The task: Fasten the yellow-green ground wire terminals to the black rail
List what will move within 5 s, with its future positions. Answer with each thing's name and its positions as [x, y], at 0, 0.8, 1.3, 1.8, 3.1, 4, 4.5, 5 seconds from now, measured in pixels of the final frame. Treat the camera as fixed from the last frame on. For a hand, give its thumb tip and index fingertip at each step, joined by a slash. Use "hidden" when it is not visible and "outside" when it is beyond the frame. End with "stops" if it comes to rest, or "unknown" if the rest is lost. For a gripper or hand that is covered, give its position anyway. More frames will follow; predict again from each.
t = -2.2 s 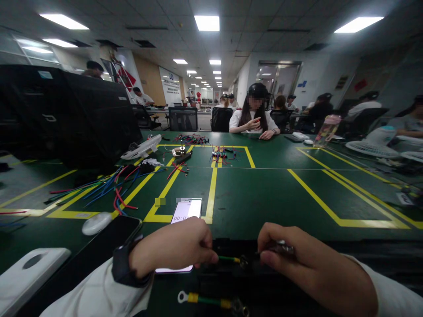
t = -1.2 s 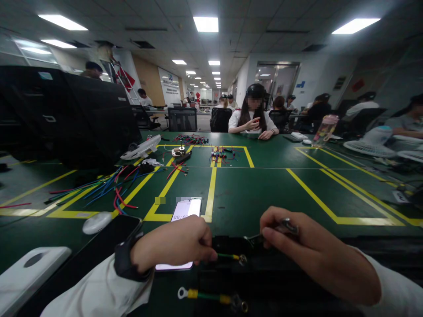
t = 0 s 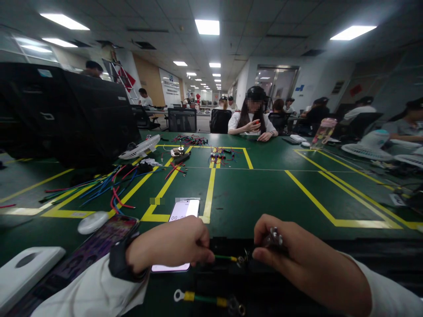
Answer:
small metal wrench: [270, 241] [267, 248] [281, 239] [281, 232] [275, 246] [278, 243] [270, 251] [279, 240]
left hand: [211, 257]/[199, 267] [210, 258]/[200, 268] [211, 258]/[204, 264] [209, 255]/[204, 255] [208, 260]/[200, 268] stops
right hand: [257, 250]/[260, 250] [255, 252]/[256, 258] [265, 244]/[263, 246] [260, 242]/[265, 241] [260, 250]/[261, 249] [263, 252]/[260, 257] [255, 259]/[256, 259] [261, 250]/[261, 255]

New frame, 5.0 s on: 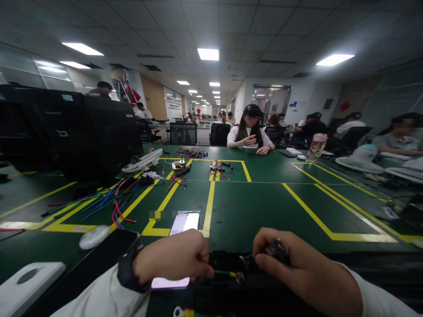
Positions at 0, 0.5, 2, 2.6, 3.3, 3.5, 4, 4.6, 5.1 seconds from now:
small metal wrench: [273, 251] [264, 262] [273, 258] [264, 260] [267, 258] [265, 258] [266, 267] [266, 258] [268, 264]
right hand: [257, 261]/[257, 266] [253, 271]/[253, 272] [259, 265]/[257, 269] [252, 271]/[253, 272] [253, 267]/[255, 268] [251, 269]/[253, 269] [256, 275]/[251, 278] [251, 268]/[254, 272] [254, 272]/[252, 278]

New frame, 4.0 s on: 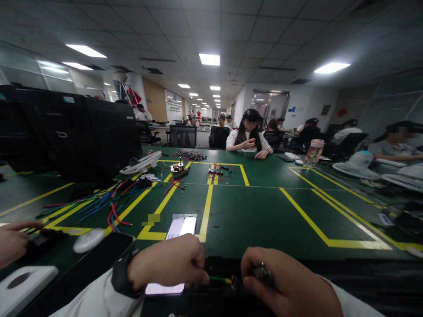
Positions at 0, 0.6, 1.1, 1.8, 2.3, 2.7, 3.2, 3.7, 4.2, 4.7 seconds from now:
small metal wrench: [260, 273] [261, 263] [262, 269] [259, 269] [263, 274] [267, 255] [259, 270] [264, 274] [260, 265] [262, 272]
right hand: [250, 281]/[246, 283] [246, 273]/[249, 278] [248, 278]/[247, 284] [243, 279]/[246, 283] [246, 280]/[242, 293] [248, 262]/[250, 270] [244, 277]/[244, 282] [248, 273]/[242, 287] [244, 273]/[245, 281] [245, 277]/[238, 288]

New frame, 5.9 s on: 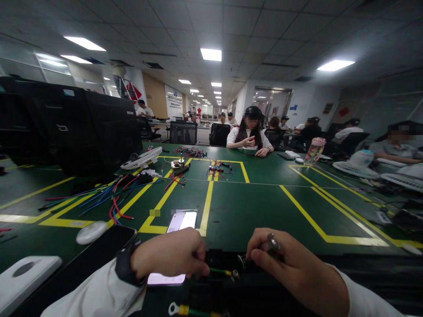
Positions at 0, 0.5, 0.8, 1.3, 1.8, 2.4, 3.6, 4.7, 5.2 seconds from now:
small metal wrench: [269, 247] [258, 261] [262, 261] [258, 261] [268, 249] [258, 261] [263, 263] [260, 262] [261, 256]
right hand: [248, 253]/[250, 266] [242, 269]/[242, 274] [248, 263]/[242, 274] [242, 268]/[243, 273] [250, 256]/[251, 268] [244, 269]/[241, 275] [248, 265]/[243, 275] [246, 268]/[240, 278] [243, 263]/[245, 269]

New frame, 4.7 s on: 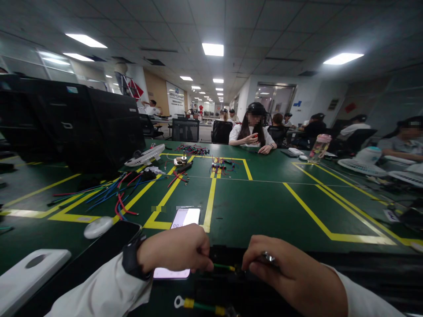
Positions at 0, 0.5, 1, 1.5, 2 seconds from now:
small metal wrench: [266, 259] [266, 253] [262, 257] [267, 250] [262, 257]
right hand: [251, 265]/[245, 274] [248, 259]/[250, 265] [244, 267]/[244, 270] [251, 257]/[252, 263] [248, 264]/[247, 271]

